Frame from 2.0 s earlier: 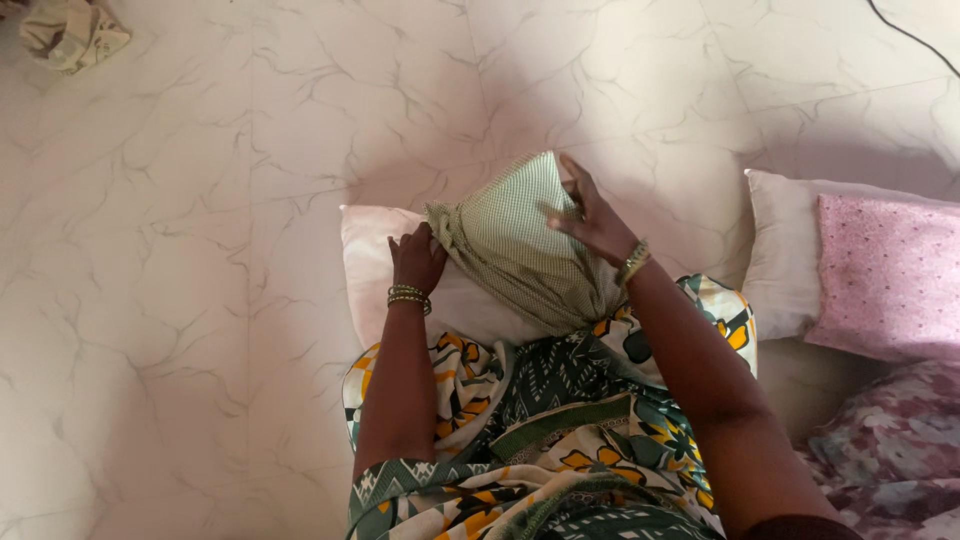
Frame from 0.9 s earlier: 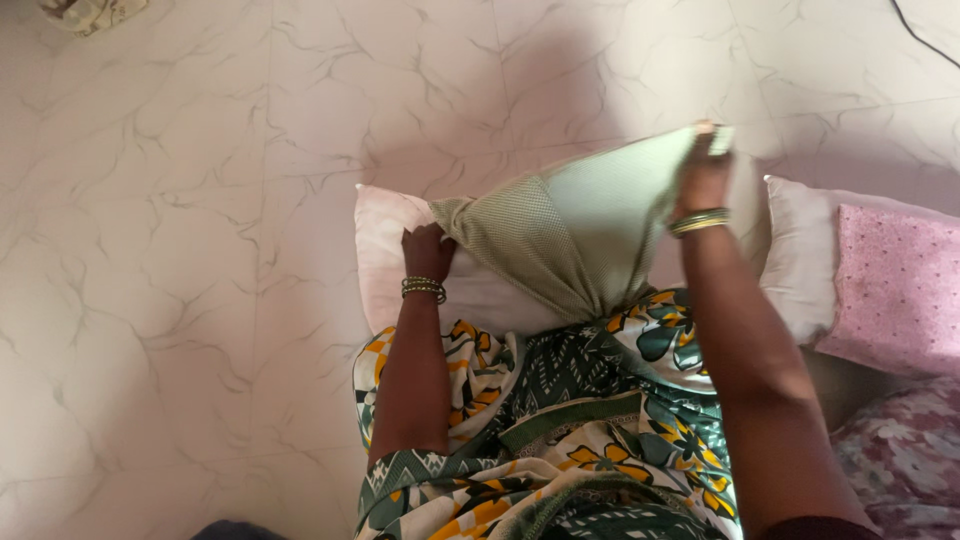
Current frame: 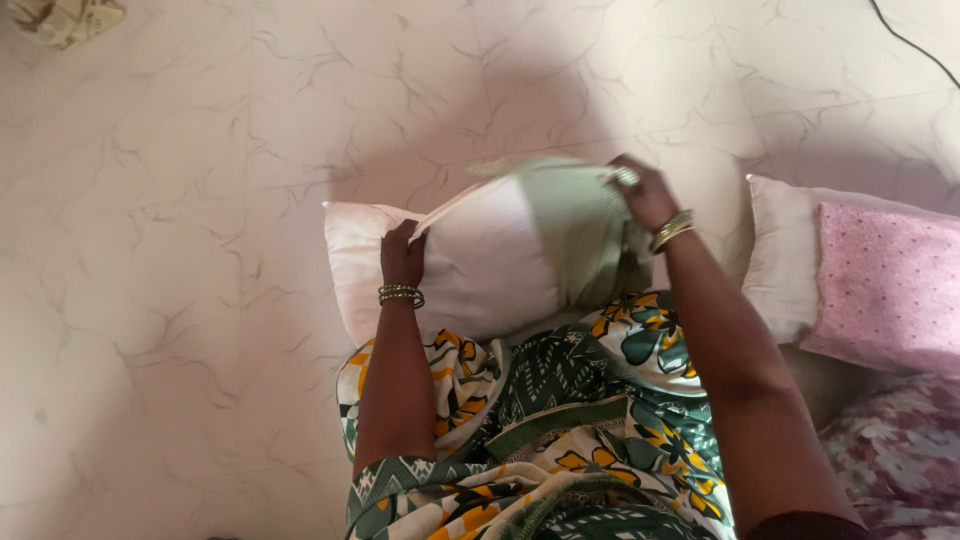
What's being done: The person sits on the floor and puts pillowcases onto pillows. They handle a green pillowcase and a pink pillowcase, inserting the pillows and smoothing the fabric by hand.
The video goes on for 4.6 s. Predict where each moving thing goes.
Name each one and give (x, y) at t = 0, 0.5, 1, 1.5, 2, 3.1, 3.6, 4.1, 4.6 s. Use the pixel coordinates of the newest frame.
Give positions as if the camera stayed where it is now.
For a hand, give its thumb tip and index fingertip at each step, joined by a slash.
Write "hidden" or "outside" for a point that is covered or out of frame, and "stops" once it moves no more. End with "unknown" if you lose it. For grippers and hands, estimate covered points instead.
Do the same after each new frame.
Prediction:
green checked pillowcase: (582, 225) (698, 228) (732, 139) (519, 201) (515, 192) (548, 207) (566, 248) (561, 130) (514, 223)
pale pink bare pillow: (480, 255) (453, 226) (462, 218) (524, 224) stops
left hand: (423, 233)/(420, 228) (452, 248)/(417, 210) (483, 294)/(473, 234) (477, 252)/(476, 243) (508, 276)/(519, 270) (292, 248)/(297, 255) (230, 237)/(232, 237) (251, 208)/(252, 207) (383, 316)/(378, 312)
right hand: (608, 177)/(609, 170) (811, 188)/(822, 186) (794, 89)/(790, 72) (632, 163)/(637, 147) (537, 285)/(545, 244) (767, 193)/(776, 173) (871, 153)/(862, 158) (868, 98)/(857, 100) (738, 232)/(730, 230)

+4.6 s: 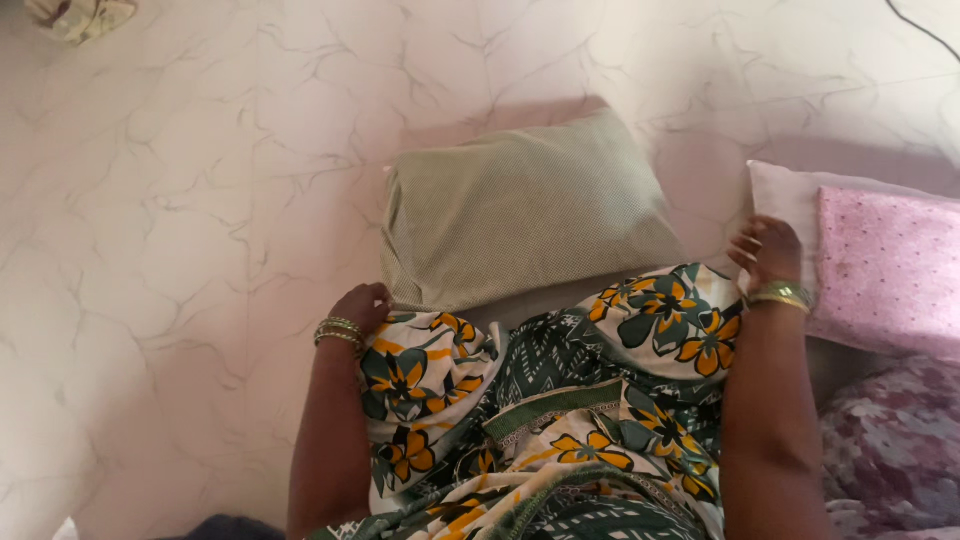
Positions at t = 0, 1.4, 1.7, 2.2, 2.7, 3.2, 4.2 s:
green checked pillowcase: (525, 210) (496, 177) (479, 198) (481, 191) (479, 201) (483, 207) (531, 257)
left hand: (391, 304)/(387, 300) (471, 260)/(473, 253) (460, 253)/(463, 247) (471, 255)/(470, 244) (428, 242)/(431, 239) (399, 252)/(399, 247) (356, 233)/(353, 226)
right hand: (762, 222)/(753, 219) (492, 255)/(490, 219) (490, 265)/(491, 239) (489, 258)/(484, 249) (520, 262)/(518, 241) (585, 231)/(582, 219) (718, 235)/(704, 222)

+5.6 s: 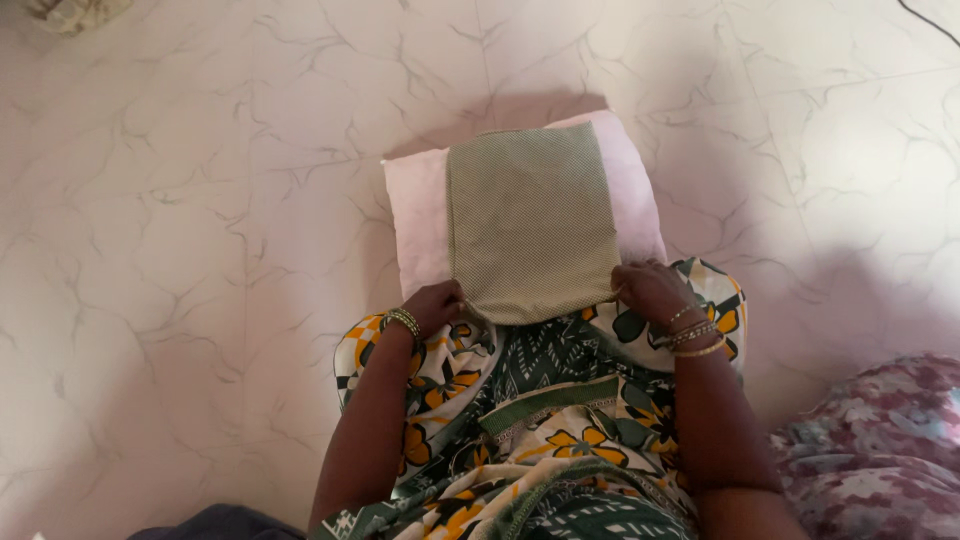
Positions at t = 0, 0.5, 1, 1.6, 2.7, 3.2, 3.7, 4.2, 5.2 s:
green checked pillowcase: (533, 225) (534, 251) (530, 225) (515, 219) (472, 231) (441, 255) (377, 300) (330, 302) (474, 236)
left hand: (461, 308)/(458, 305) (462, 318)/(458, 314) (431, 220)/(426, 211) (447, 244)/(429, 241) (367, 242)/(365, 240) (300, 256)/(300, 254) (281, 298)/(269, 285) (267, 341)/(239, 321) (254, 208)/(246, 205)
right hand: (622, 288)/(623, 289) (639, 319)/(629, 322) (637, 196)/(627, 195) (584, 183)/(593, 180) (574, 213)/(575, 208) (631, 212)/(619, 192) (476, 341)/(465, 312) (428, 370)/(441, 302) (675, 188)/(668, 197)

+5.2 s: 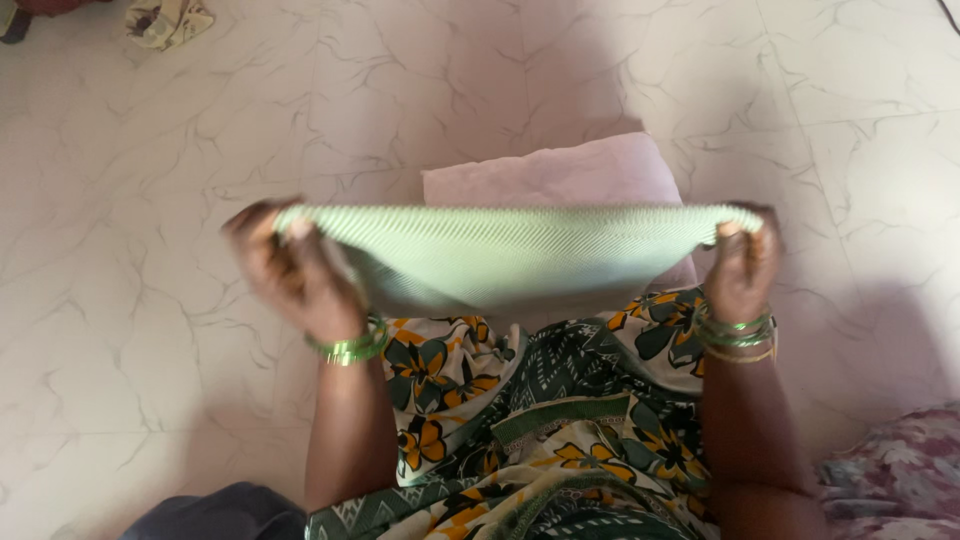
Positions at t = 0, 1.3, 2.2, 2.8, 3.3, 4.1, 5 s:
green checked pillowcase: (510, 255) (547, 206) (552, 213) (558, 216) (552, 211) (545, 221) (557, 217)
left hand: (307, 218)/(300, 214) (458, 262)/(440, 256) (460, 261)/(446, 259) (474, 266)/(453, 233) (486, 269)/(468, 232) (487, 270)/(472, 235) (471, 261)/(447, 240)
right hand: (723, 219)/(714, 227) (642, 246)/(657, 239) (649, 252)/(660, 241) (640, 237)/(664, 204) (464, 238)/(467, 207) (576, 223)/(585, 209) (650, 220)/(664, 213)

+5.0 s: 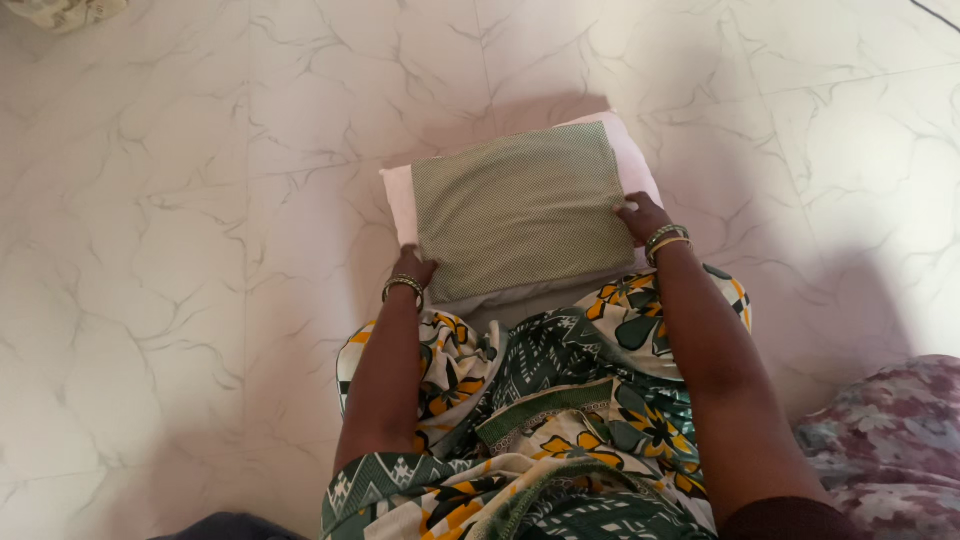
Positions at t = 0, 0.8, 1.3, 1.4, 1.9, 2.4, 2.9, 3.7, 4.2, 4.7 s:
green checked pillowcase: (522, 212) (518, 221) (514, 232) (514, 233) (515, 236) (517, 229) (521, 227) (480, 186) (534, 228) (536, 225)
left hand: (438, 263)/(411, 243) (432, 276)/(416, 268) (430, 266)/(407, 225) (448, 263)/(431, 217) (468, 279)/(455, 241) (433, 238)/(410, 222) (421, 223)/(441, 219) (368, 233)/(366, 213) (448, 283)/(458, 260) (456, 276)/(443, 275)
right hand: (615, 208)/(626, 199) (612, 198)/(626, 202) (567, 209)/(585, 183) (522, 224)/(534, 190) (491, 209)/(503, 172) (614, 192)/(623, 184) (617, 190)/(609, 183) (617, 159)/(615, 144) (639, 226)/(633, 214) (629, 230)/(625, 223)

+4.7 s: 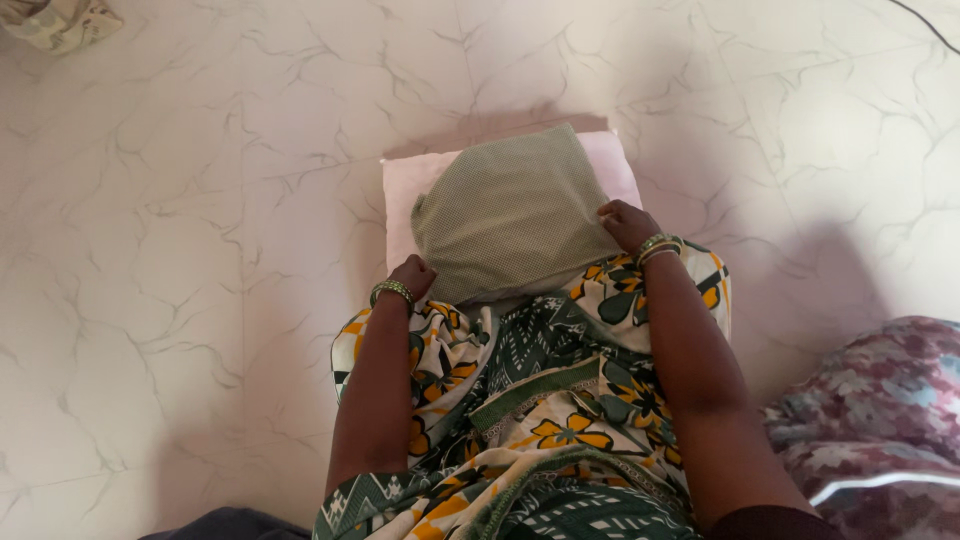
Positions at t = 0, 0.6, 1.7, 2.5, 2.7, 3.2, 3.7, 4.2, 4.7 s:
green checked pillowcase: (513, 218) (520, 212) (506, 201) (498, 212) (501, 206) (507, 205) (495, 198) (500, 192) (506, 197)
pale pink bare pillow: (513, 220) (513, 220) (513, 220) (513, 220) (513, 220) (513, 220) (513, 220) (487, 189) (501, 195)
left hand: (436, 272)/(424, 271) (461, 273)/(441, 273) (433, 203)/(420, 188) (393, 215)/(391, 201) (405, 215)/(410, 200) (416, 201)/(410, 198) (400, 203)/(393, 202) (412, 233)/(391, 220) (487, 246)/(467, 207)
right hand: (606, 219)/(603, 211) (608, 222)/(611, 215) (558, 213)/(559, 210) (573, 176)/(579, 167) (587, 177)/(593, 171) (581, 176)/(597, 155) (589, 175)/(607, 155) (595, 187)/(611, 162) (471, 248)/(469, 210)

